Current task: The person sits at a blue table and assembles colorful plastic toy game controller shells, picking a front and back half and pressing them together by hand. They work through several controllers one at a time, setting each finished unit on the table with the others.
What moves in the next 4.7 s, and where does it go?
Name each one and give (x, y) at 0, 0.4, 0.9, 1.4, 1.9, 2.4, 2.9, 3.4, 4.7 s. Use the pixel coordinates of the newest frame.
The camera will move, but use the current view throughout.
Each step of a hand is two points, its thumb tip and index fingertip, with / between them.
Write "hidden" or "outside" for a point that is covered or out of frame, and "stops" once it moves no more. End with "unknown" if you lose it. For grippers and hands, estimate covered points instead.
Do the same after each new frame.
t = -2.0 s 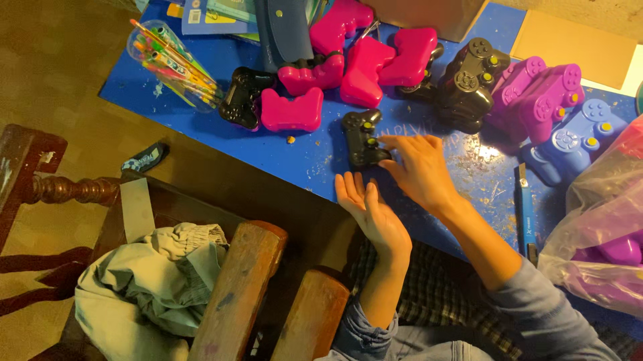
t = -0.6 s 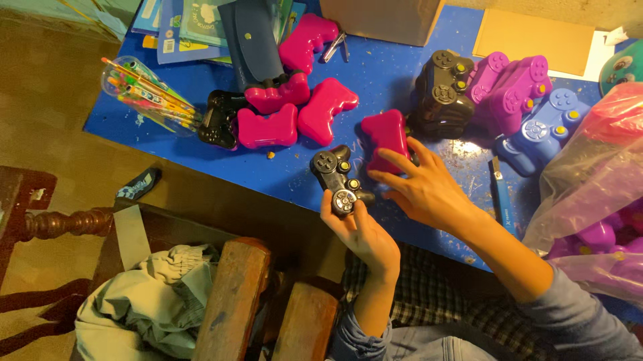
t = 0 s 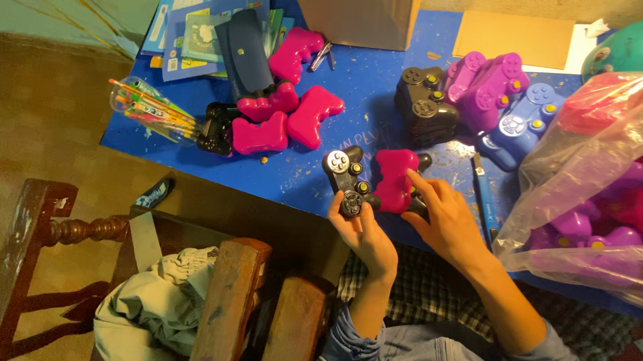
black controller front shell: (347, 182) (365, 175) (399, 188) (404, 195) (416, 199) (422, 201) (416, 195) (426, 198) (386, 130)
black controller front shell: (417, 183) (450, 190) (462, 190) (463, 184) (440, 198) (464, 199) (484, 196) (453, 201) (379, 115)
left hand: (365, 207)/(343, 192) (378, 198)/(358, 182) (386, 206)/(359, 176) (387, 213)/(368, 182) (414, 241)/(399, 209) (419, 224)/(390, 189) (410, 224)/(386, 182) (433, 230)/(417, 200) (376, 91)/(338, 83)
right hand: (406, 218)/(410, 171) (464, 214)/(467, 187) (510, 209)/(516, 188) (513, 214)/(511, 186) (457, 228)/(452, 197) (486, 222)/(453, 197) (527, 211)/(471, 181) (454, 241)/(478, 190) (406, 229)/(409, 198)

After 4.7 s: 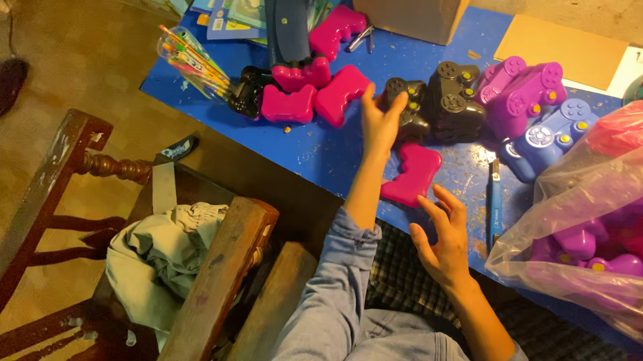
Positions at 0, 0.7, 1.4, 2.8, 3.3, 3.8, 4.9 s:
pink controller back shell: (287, 104) (276, 103) (325, 144) (366, 179) (461, 176) (435, 201) hidden
purple controller front shell: hidden hidden (327, 139) (355, 163) (482, 174) (470, 177) (470, 177)
pink controller back shell: (301, 75) (301, 75) (301, 75) (350, 147) (396, 168) (465, 142) (426, 196)
black controller front shell: hidden hidden hidden (356, 139) (426, 173) (481, 145) (443, 205)
pink controller back shell: (340, 94) (340, 94) (340, 94) (377, 129) (379, 142) stops
left hand: (408, 81)/(372, 68) (310, 80)/(294, 62) (334, 160)/(350, 128) (363, 154)/(354, 133) (386, 136)/(421, 151) (451, 103)/(502, 121) (425, 230)/(438, 197)
right hand: (409, 221)/(418, 191) (395, 195)/(401, 168) (349, 170)/(370, 119) (385, 182)/(387, 150) (463, 186)/(483, 160) (501, 193)/(504, 164) (431, 236)/(468, 192)

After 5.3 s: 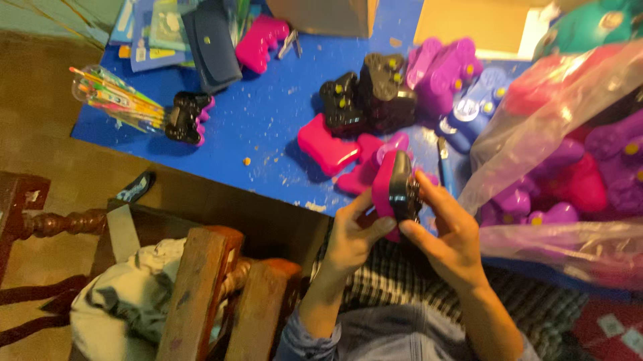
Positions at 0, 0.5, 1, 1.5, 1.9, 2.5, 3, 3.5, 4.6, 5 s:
pink controller back shell: (385, 187) (372, 197) (373, 198) (389, 204) (300, 173) (295, 155) stops
black controller front shell: (405, 188) (465, 174) (449, 176) (416, 214) (462, 183) (430, 190) (399, 190) (376, 183) (340, 92) (338, 95)
left hand: (393, 221)/(392, 187) (338, 208)/(374, 183) (344, 205)/(375, 181) (392, 239)/(375, 195) (321, 181)/(290, 168) (373, 190)/(369, 174) (370, 195)/(386, 191) (347, 189)/(364, 178) (356, 186)/(364, 177) (360, 192)/(367, 183)
right hand: (408, 227)/(423, 176) (508, 178)/(459, 161) (493, 181)/(444, 168) (397, 239)/(426, 194) (483, 196)/(470, 160) (463, 192)/(431, 167) (401, 221)/(432, 169) (408, 222)/(404, 188) (357, 114)/(350, 99) (400, 140)/(403, 114)

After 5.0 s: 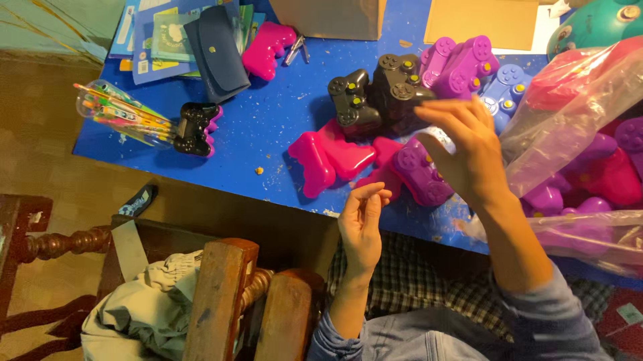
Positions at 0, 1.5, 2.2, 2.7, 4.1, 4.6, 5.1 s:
pink controller back shell: (408, 178) (391, 203) (386, 191) (350, 187) (366, 193) (381, 195) (393, 199)
purple controller front shell: (423, 170) (474, 181) (493, 183) (490, 189) (407, 190) (468, 64) (472, 68)
left hand: (375, 196)/(382, 187) (373, 215)/(388, 183) (404, 211)/(373, 178) (325, 213)/(337, 169) (380, 203)/(371, 172) (380, 202)/(383, 180) (391, 204)/(395, 186)
right hand: (416, 141)/(418, 114) (500, 191)/(452, 165) (515, 202)/(494, 163) (458, 223)/(493, 166) (430, 229)/(436, 204) (469, 108)/(487, 94) (462, 109)/(480, 91)

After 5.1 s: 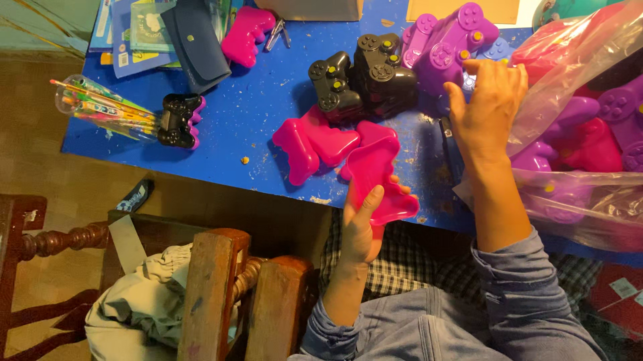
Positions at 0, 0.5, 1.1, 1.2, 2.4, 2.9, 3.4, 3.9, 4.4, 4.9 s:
pink controller back shell: (378, 136) (378, 136) (373, 169) (373, 168) (415, 163) (439, 168) (425, 199) (417, 220) (419, 202) (411, 187)
pink controller back shell: (380, 183) (339, 184) (323, 184) (323, 184) (359, 182) (362, 176) (400, 220) (403, 229) (409, 209) (399, 188)
left hand: (378, 188)/(383, 169) (319, 200)/(328, 172) (304, 198)/(311, 170) (305, 199)/(310, 170) (349, 175)/(361, 160) (333, 178)/(361, 163) (375, 190)/(408, 184) (379, 190)/(427, 186) (414, 203)/(410, 173) (394, 199)/(389, 158)
right hand: (449, 88)/(465, 68) (375, 177)/(376, 150) (398, 175)/(371, 148) (399, 178)/(367, 152) (452, 166)/(416, 142) (478, 166)/(439, 145) (452, 156)/(443, 178) (420, 148)/(441, 169) (432, 153)/(435, 148) (421, 180)/(423, 152)

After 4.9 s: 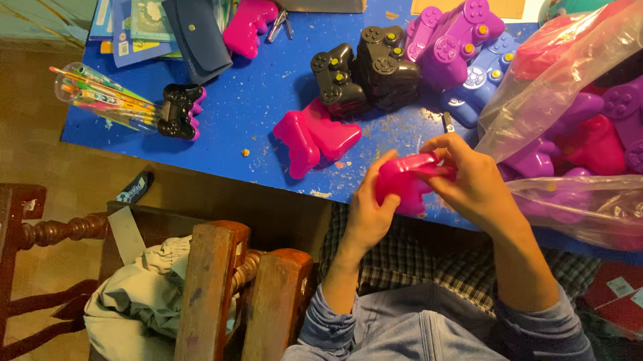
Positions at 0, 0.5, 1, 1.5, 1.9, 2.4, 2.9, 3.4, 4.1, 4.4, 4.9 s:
pink controller back shell: (414, 180) (393, 182) (407, 170) (416, 169) (408, 144) hidden hidden hidden hidden hidden hidden
pink controller back shell: (400, 183) (388, 169) (393, 169) (404, 167) (412, 134) (416, 144) stops
pink controller back shell: (295, 143) (295, 143) (295, 143) (295, 143) (295, 143) (295, 139) (288, 159) (290, 164) (314, 146) (341, 149) (326, 139)
pink controller back shell: (330, 128) (330, 128) (330, 128) (330, 128) (330, 128) (330, 128) (325, 138) (328, 138) (357, 144) (378, 149) (357, 158)
pink controller shell half: hidden hidden hidden hidden hidden hidden hidden (347, 149) (374, 137) (396, 143) (449, 133)
left hand: (395, 194)/(391, 153) (354, 164)/(368, 145) (380, 173)/(385, 156) (396, 177)/(401, 164) (357, 172)/(352, 154) (334, 154)/(289, 139) (278, 194)/(281, 161) (278, 203)/(281, 163) (328, 171)/(310, 149) (357, 167)/(339, 149) (336, 176)/(353, 158)
right hand: (423, 176)/(425, 148) (403, 194)/(408, 181) (391, 201)/(414, 160) (402, 193)/(423, 151) (400, 159)/(420, 120) (356, 166)/(367, 130) (335, 173)/(342, 138) (330, 166)/(346, 137) (395, 165)/(379, 138) (415, 174)/(392, 141) (485, 170)/(461, 126)

